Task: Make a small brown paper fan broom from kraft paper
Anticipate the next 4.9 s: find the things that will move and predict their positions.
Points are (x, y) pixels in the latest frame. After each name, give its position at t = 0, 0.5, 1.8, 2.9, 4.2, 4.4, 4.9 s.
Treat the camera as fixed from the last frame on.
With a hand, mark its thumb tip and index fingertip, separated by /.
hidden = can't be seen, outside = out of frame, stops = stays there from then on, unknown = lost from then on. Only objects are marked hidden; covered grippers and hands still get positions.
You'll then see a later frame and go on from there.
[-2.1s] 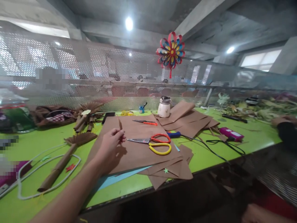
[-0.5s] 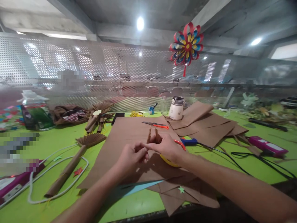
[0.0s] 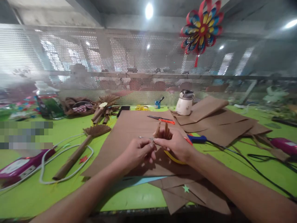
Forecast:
small pleated brown paper fan: (167, 131) (169, 130) (166, 128) (163, 132) (160, 131) (159, 134) (162, 136)
left hand: (156, 144)/(155, 153) (151, 147)/(149, 155) (157, 141)/(158, 147) (159, 143)/(158, 145) (156, 144)/(159, 145) (155, 144)/(160, 143) (157, 145)/(159, 146)
right hand: (155, 140)/(155, 139) (158, 136)/(158, 135) (160, 132)/(158, 135) (157, 132)/(158, 143) (158, 136)/(156, 134) (163, 129)/(157, 135) (159, 133)/(162, 137)

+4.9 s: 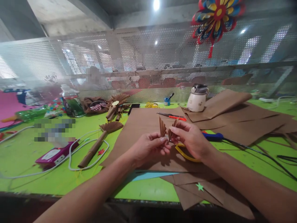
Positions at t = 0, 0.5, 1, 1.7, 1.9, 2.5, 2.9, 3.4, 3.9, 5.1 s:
brown paper fan broom with rolled handle: (99, 142) (99, 142) (99, 142) (99, 142) (96, 146) (73, 124) (128, 102) (155, 113) (161, 116) (155, 115)
small pleated brown paper fan: (162, 128) (163, 133) (169, 137) (106, 143) (85, 144) (58, 133) (109, 113) (143, 118) (151, 122) (147, 121)
small pleated brown paper fan: (172, 131) (170, 132) (173, 132) (174, 136) (168, 145) (167, 145) (168, 142) (176, 122) (176, 122) hidden
blue hot glue gun: (213, 137) (213, 137) (213, 137) (213, 137) (213, 137) (213, 137) (213, 137) (213, 137) (213, 137) (205, 135)
left hand: (167, 140)/(170, 141) (170, 145)/(170, 144) (166, 152)/(174, 151) (112, 139)/(113, 142) (90, 146)/(86, 153) (78, 135)/(77, 138) (128, 114)/(130, 118) (154, 121)/(156, 126) (164, 128)/(167, 130) (158, 125)/(158, 129)
right hand: (169, 128)/(173, 132) (170, 136)/(170, 132) (166, 141)/(165, 135) (165, 138)/(167, 143) (164, 147)/(165, 150) (164, 147)/(165, 150) (165, 144)/(165, 148) (171, 126)/(167, 133) (171, 123)/(169, 128) (212, 140)/(201, 138)

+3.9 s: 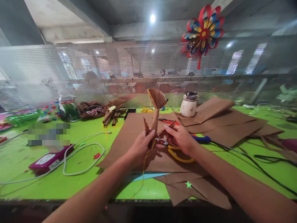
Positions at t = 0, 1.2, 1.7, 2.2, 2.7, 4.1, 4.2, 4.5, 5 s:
brown paper fan broom with rolled handle: (155, 121) (150, 120) (150, 119) (152, 115) (154, 116) (154, 117) (154, 117) (152, 118) (150, 118)
blue hot glue gun: (201, 139) (196, 139) (202, 126) (173, 128) (177, 131) (179, 129) (178, 130) (180, 128) (190, 128)
left hand: (158, 132)/(161, 134) (153, 129)/(153, 133) (150, 128)/(153, 134) (153, 130)/(153, 135) (155, 131)/(155, 135) (155, 132)/(156, 137) (155, 132)/(156, 136) (153, 132)/(154, 134) (152, 130)/(153, 133)
right hand: (164, 127)/(163, 132) (202, 143)/(193, 141) (211, 133)/(203, 126) (174, 135)/(171, 137) (176, 139)/(173, 139) (179, 138)/(176, 138) (179, 138)/(177, 137) (181, 135)/(180, 128) (193, 133)/(193, 132)

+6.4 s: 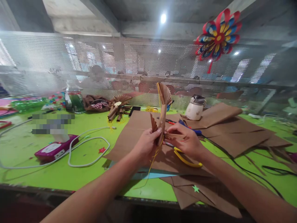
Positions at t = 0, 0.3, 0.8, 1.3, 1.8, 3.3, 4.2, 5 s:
brown paper fan broom with rolled handle: (162, 117) (162, 115) (164, 118) (171, 122) (175, 125) (176, 126) stops
small pleated brown paper fan: (154, 124) (154, 123) (155, 125) (160, 129) (163, 131) stops
small pleated brown paper fan: (171, 123) (172, 131) (177, 130) (189, 121) (183, 123) (181, 125) stops
left hand: (165, 130)/(166, 132) (166, 129)/(168, 131) (167, 130)/(169, 134) (170, 136)/(171, 138) (173, 137)/(174, 139) (173, 138)/(174, 143) (176, 138)/(174, 144) (176, 139)/(174, 144)
right hand: (166, 142)/(167, 135) (168, 138)/(168, 134) (171, 137)/(170, 135) (181, 128)/(180, 130) (177, 130)/(177, 131) (177, 130)/(178, 133) (177, 131)/(179, 135) (177, 132)/(179, 136)

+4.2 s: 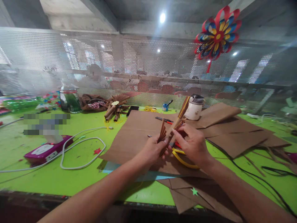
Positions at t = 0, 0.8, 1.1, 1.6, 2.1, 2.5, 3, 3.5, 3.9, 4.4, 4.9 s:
brown paper fan broom with rolled handle: (174, 127) (174, 127) (173, 126) (172, 126) (178, 127) (171, 125) (179, 124) (169, 123) (160, 122) (157, 121) (157, 119)
small pleated brown paper fan: (162, 132) (162, 132) (161, 131) (157, 128) (159, 129) (155, 127) (164, 132) (172, 136) (179, 131) (213, 114) hidden
small pleated brown paper fan: (178, 126) (178, 127) (177, 124) (169, 120) (172, 121) (168, 121) (163, 119) (159, 118) (156, 116) (152, 114) (151, 112)
left hand: (173, 139)/(172, 145) (173, 140)/(172, 145) (171, 138)/(172, 141) (165, 136)/(171, 136) (166, 137)/(174, 139) (164, 132)/(166, 138) (163, 144)/(168, 136) unknown
right hand: (174, 132)/(176, 136) (174, 133)/(177, 137) (173, 134)/(177, 137) (181, 128)/(180, 135) (179, 127)/(178, 129) (171, 133)/(177, 145) (166, 141)/(164, 132) (170, 143)/(171, 141) (178, 131)/(178, 131) (207, 117)/(205, 115) (182, 126)/(183, 125)

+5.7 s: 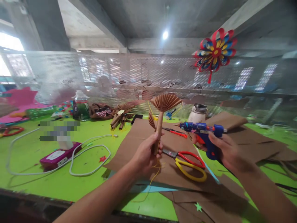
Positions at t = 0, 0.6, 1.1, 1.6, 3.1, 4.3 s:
small pleated brown paper fan: (152, 121) (157, 123) (157, 124) stops
blue hot glue gun: (204, 132) (195, 137) (194, 138) (194, 138) (195, 137) (195, 136)
left hand: (159, 134)/(165, 134) (162, 136)/(168, 140) (163, 136)/(168, 140) stops
right hand: (206, 136)/(197, 135) (197, 144)/(189, 146) (196, 146)/(191, 150) (196, 145)/(192, 148) (196, 145)/(193, 150) (196, 142)/(194, 149)

